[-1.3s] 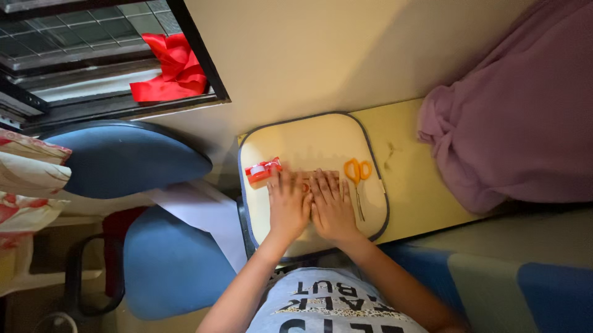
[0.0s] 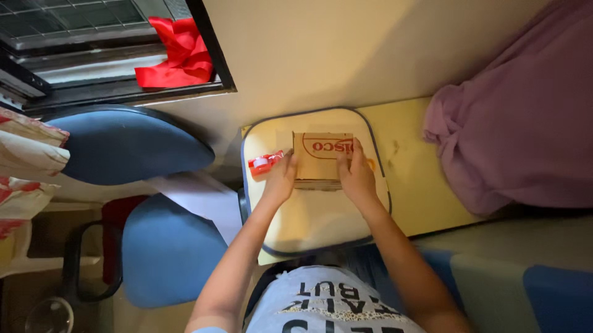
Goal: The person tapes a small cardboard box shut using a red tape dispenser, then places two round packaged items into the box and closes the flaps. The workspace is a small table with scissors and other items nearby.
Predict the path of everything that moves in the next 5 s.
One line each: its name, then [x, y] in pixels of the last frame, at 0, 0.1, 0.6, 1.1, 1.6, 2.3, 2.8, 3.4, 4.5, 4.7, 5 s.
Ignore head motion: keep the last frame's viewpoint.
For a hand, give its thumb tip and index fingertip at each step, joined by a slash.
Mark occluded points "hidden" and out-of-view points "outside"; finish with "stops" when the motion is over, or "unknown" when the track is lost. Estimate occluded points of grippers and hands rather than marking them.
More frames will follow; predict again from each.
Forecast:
small cardboard box: [322, 160] [322, 161] [311, 170] stops
red tape dispenser: [264, 165] [264, 165] [263, 168] [260, 203] [276, 218] [284, 222] [280, 216] [303, 225] [315, 211] [311, 215] [306, 217]
left hand: [296, 161]/[291, 153] [288, 158]/[289, 159] [264, 176]/[258, 160] [272, 211]/[251, 205] [254, 209]/[258, 207] [269, 224]/[267, 221] [269, 191]/[267, 187] [281, 124]/[277, 123] [309, 122]/[306, 120] [307, 126]/[305, 125] [305, 129]/[303, 128]
right hand: [341, 157]/[356, 138] [339, 155]/[353, 136] [316, 174]/[320, 158] [264, 241]/[276, 191] [291, 213]/[277, 199] [301, 216]/[292, 201] [262, 233]/[297, 208] [291, 227]/[310, 223] [303, 215]/[322, 211] [300, 219]/[318, 214] [295, 222]/[313, 216]

